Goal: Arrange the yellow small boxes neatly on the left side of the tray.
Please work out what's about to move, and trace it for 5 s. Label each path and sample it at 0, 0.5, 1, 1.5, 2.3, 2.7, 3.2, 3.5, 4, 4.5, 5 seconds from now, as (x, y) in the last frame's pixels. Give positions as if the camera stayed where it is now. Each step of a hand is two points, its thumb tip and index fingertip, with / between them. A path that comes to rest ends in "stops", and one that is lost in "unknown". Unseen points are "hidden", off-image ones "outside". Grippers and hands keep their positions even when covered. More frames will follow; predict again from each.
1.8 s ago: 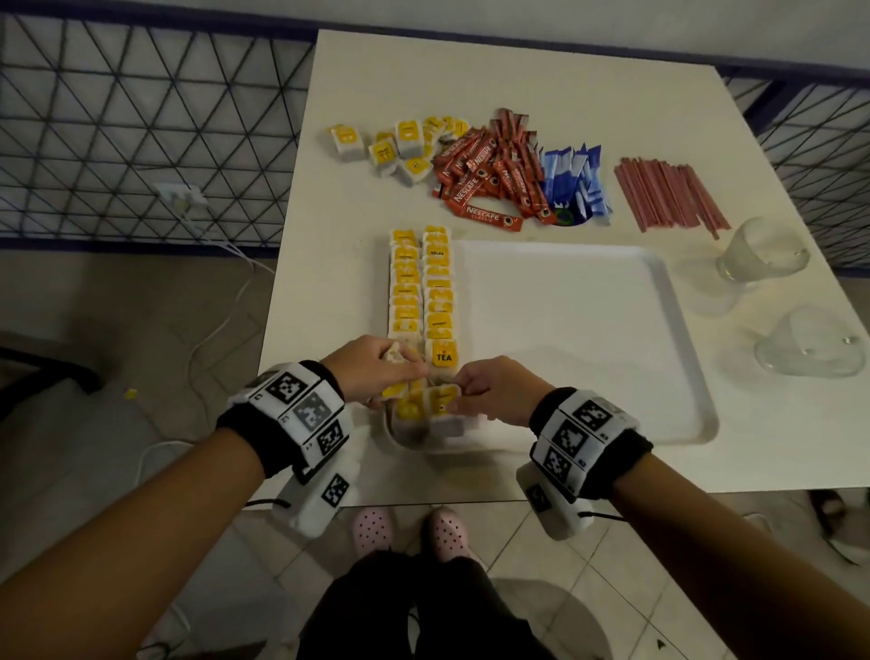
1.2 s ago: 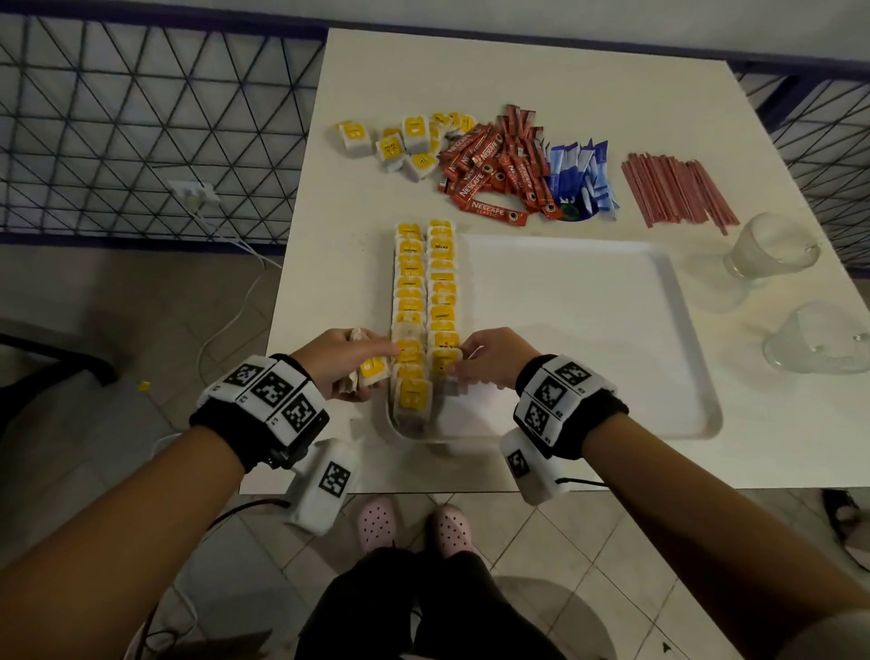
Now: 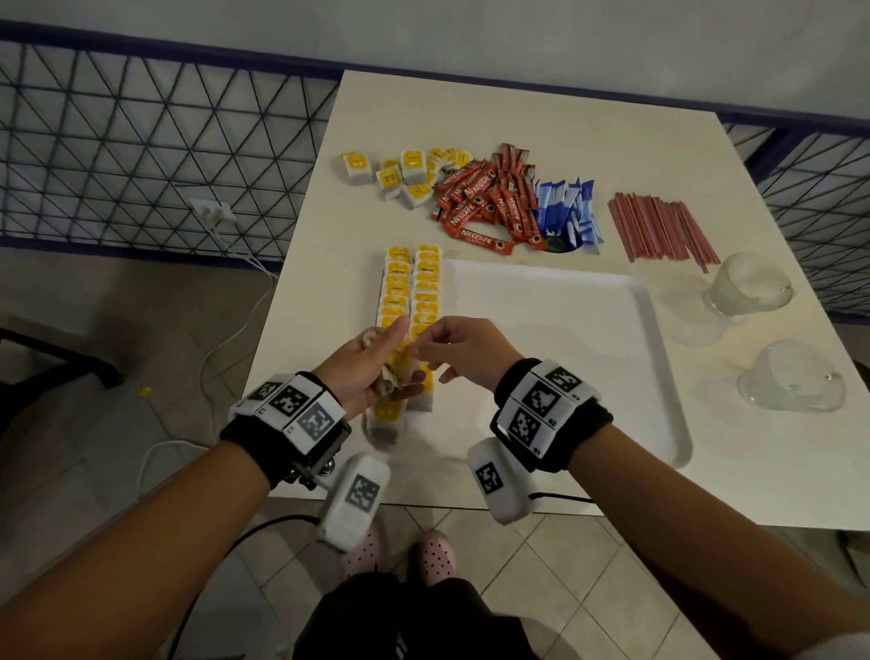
yellow-labelled tea packet: (404, 357) (419, 358) (431, 408) (421, 393) (419, 391) (421, 393) (420, 394) (420, 395) (420, 407) stops
yellow-labelled tea packet: hidden hidden hidden hidden hidden hidden hidden hidden (371, 385) (408, 378) (405, 366)
yellow-labelled tea packet: (385, 377) (374, 388) (346, 391) (343, 390) (347, 385) (351, 388) (347, 394) (347, 399) (358, 366) (396, 361) (382, 390)
left hand: (413, 314)/(422, 341) (409, 354)/(409, 364) (385, 371)/(382, 382) (379, 382)/(377, 384) (382, 360)/(380, 370) (387, 365)/(385, 376) (380, 371)/(377, 379) (379, 375)/(377, 383) (376, 321)/(400, 364) (416, 324)/(445, 355) (405, 344)/(426, 362)
right hand: (409, 347)/(417, 349) (418, 357)/(429, 348) (429, 400)/(440, 401) (420, 388)/(431, 387) (415, 393)/(441, 384) (417, 411)/(436, 382) (425, 398)/(438, 398) (429, 395)/(439, 408) (424, 371)/(448, 393) (410, 376)/(424, 357) (409, 365)/(418, 361)

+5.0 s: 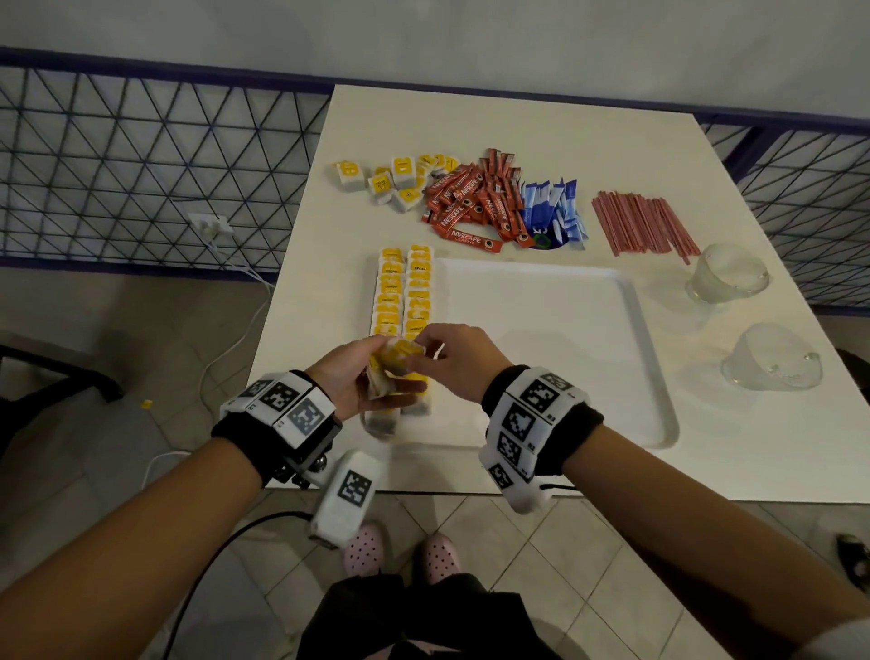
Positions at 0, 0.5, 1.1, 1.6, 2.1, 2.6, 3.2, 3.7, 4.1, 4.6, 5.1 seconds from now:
yellow-labelled tea packet: (400, 355) (414, 360) (422, 395) (421, 407) (418, 402) (418, 401) (417, 406) (417, 406) hidden hidden hidden
yellow-labelled tea packet: (378, 380) (370, 366) (373, 388) (384, 388) (390, 383) (401, 374) (414, 362) (418, 364) (424, 394) (417, 411) (415, 410)
left hand: (399, 336)/(420, 352) (408, 358)/(411, 351) (405, 387)/(405, 379) (422, 394)/(420, 391) (418, 397)/(413, 389) (430, 411)/(409, 382) (426, 389)/(430, 354) (414, 367)/(418, 370) (412, 402)/(412, 401) (406, 413)/(394, 409) (429, 427)/(400, 389)
right hand: (403, 354)/(412, 351) (417, 364)/(425, 371) (421, 385)/(425, 382) (419, 394)/(427, 397) (426, 394)/(427, 390) (430, 382)/(428, 384) (425, 371)/(409, 349) (422, 351)/(425, 350) (423, 382)/(427, 381) (418, 398)/(418, 394) (426, 394)/(424, 384)

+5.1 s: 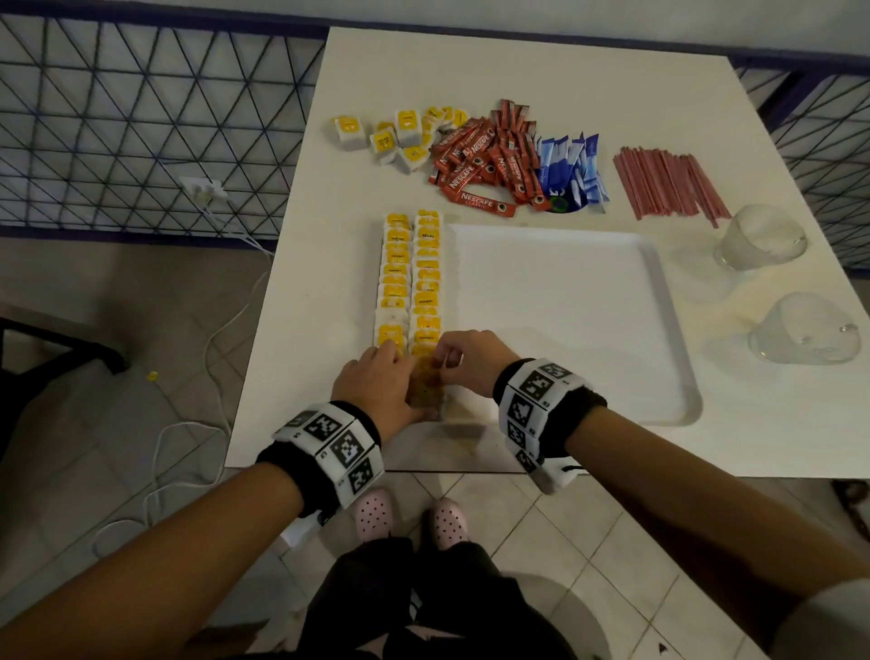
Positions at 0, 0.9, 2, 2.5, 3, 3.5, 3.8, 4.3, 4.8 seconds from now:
bunch of yellow tea packets: (423, 127) (423, 127) (410, 147) (366, 137) (361, 156) (352, 230) (345, 225) (301, 266) (269, 289)
yellow-labelled tea packet: hidden hidden hidden hidden hidden hidden hidden (379, 308) (339, 294)
left hand: (440, 406)/(410, 366) (365, 220)/(361, 214) (406, 175)/(405, 145) (372, 133)/(372, 124) (368, 105)/(404, 135) (345, 171)/(379, 201) (342, 193)/(372, 220) (323, 250)/(314, 256) (291, 274)/(285, 264)
right hand: (437, 371)/(434, 360) (442, 206)/(454, 199) (427, 132)/(419, 129) (436, 104)/(433, 98) (376, 143)/(367, 122) (337, 175)/(349, 159) (338, 250)/(342, 219) (371, 315)/(349, 301) (332, 275)/(336, 272)

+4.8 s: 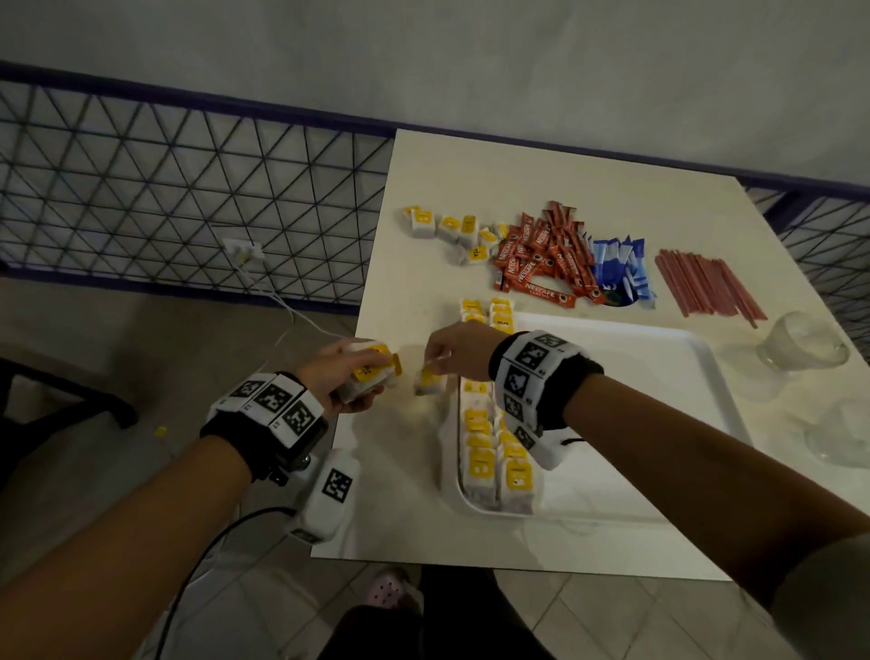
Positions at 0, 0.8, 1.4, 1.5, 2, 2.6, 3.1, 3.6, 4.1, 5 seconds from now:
bunch of yellow tea packets: (368, 372) (469, 312) (484, 306) (488, 306) (516, 288) (515, 287) (496, 294) (510, 303) (515, 303) (486, 296)
yellow-labelled tea packet: (430, 378) (545, 332) (522, 313) (522, 313) (548, 295) stops
yellow-labelled tea packet: hidden hidden hidden hidden hidden (536, 261) (526, 272) (523, 274) (536, 273) (530, 322)
yellow-labelled tea packet: hidden hidden hidden hidden hidden hidden hidden hidden (509, 290) (477, 290)
left hand: (390, 358)/(383, 347) (472, 303)/(470, 297) (472, 304)/(471, 299) (475, 302)/(474, 298) (499, 268)/(505, 278) (516, 279)/(515, 276) (499, 251)/(514, 286) (519, 283)/(519, 294) (513, 293)/(517, 296) (481, 290)/(480, 298)
right hand: (429, 361)/(426, 356) (541, 320)/(552, 321) (525, 304)/(522, 306) (524, 305)/(521, 307) (511, 275)/(522, 298) (536, 267)/(551, 264) (528, 275)/(532, 263) (530, 267)/(519, 258) (535, 278)/(535, 268) (529, 322)/(532, 316)

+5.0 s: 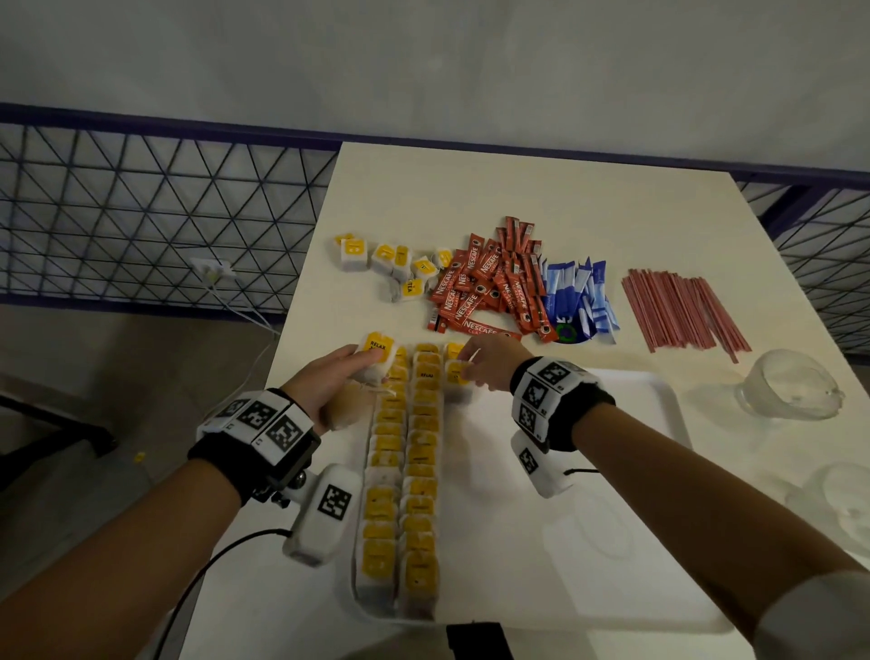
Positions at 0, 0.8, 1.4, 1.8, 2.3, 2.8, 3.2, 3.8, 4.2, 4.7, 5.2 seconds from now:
bunch of yellow tea packets: (364, 374) (367, 374) (412, 391) (400, 407) (374, 414) (363, 405) (376, 393) (402, 398) (400, 409) (403, 400) (389, 395)
yellow-labelled tea packet: (377, 351) (382, 350) (445, 352) (475, 347) (462, 397) (459, 378) (460, 376) (468, 382) stops
yellow-labelled tea packet: hidden hidden hidden hidden hidden hidden hidden (429, 377) (458, 362) (452, 369) (465, 393)
left hand: (384, 350)/(380, 361) (389, 348)/(382, 361) (451, 349)/(449, 363) (425, 365)/(437, 389) (394, 376)/(404, 391) (387, 372)/(396, 388) (396, 350)/(404, 374) (424, 356)/(438, 380) (424, 360)/(426, 403) (455, 376)/(440, 381) (427, 362)/(434, 362)
right hand: (458, 372)/(459, 368) (456, 353)/(464, 341) (446, 337)/(446, 344) (472, 327)/(474, 334) (458, 383)/(461, 383) (457, 361)/(462, 359) (455, 350)/(466, 340) (433, 372)/(435, 371) (460, 346)/(457, 345) (449, 374)/(456, 358) (464, 378)/(468, 374)

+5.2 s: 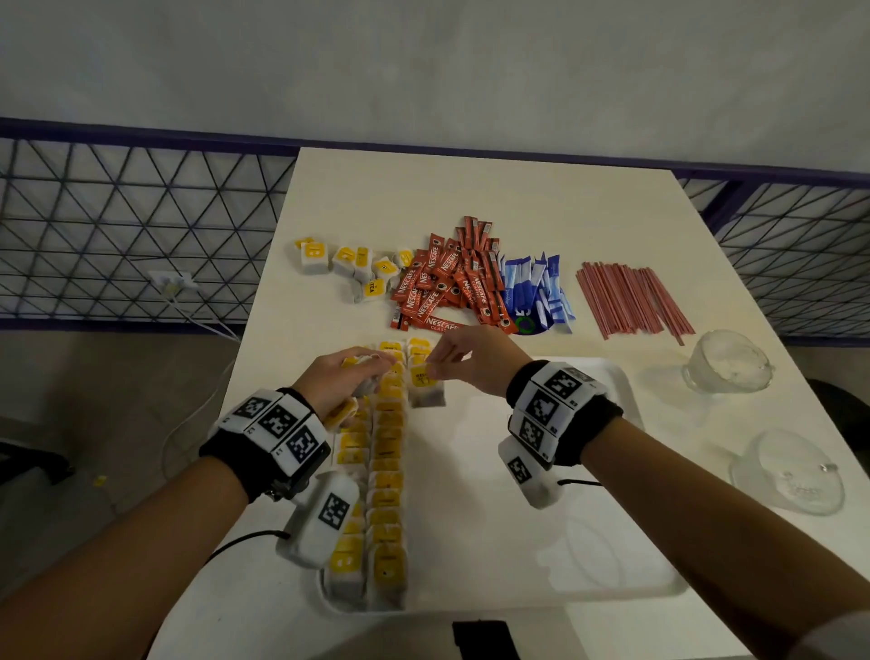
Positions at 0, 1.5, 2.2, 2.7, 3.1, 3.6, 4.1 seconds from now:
bunch of yellow tea packets: (351, 392) (350, 393) (350, 388) (373, 353) (359, 368) (354, 393) (340, 399)
yellow-labelled tea packet: hidden hidden hidden (393, 371) (394, 380) (441, 404) (423, 397)
left hand: (388, 357)/(395, 358) (390, 359)/(368, 355) (398, 358)/(375, 362) (382, 319)/(390, 337) (373, 338)/(378, 347) (373, 370)/(374, 373) (364, 376)/(362, 377)
right hand: (424, 371)/(428, 367) (428, 372)/(434, 372) (431, 353)/(444, 353) (375, 375)/(395, 372) (397, 370)/(407, 370) (435, 393)/(441, 391) (421, 385)/(428, 381)

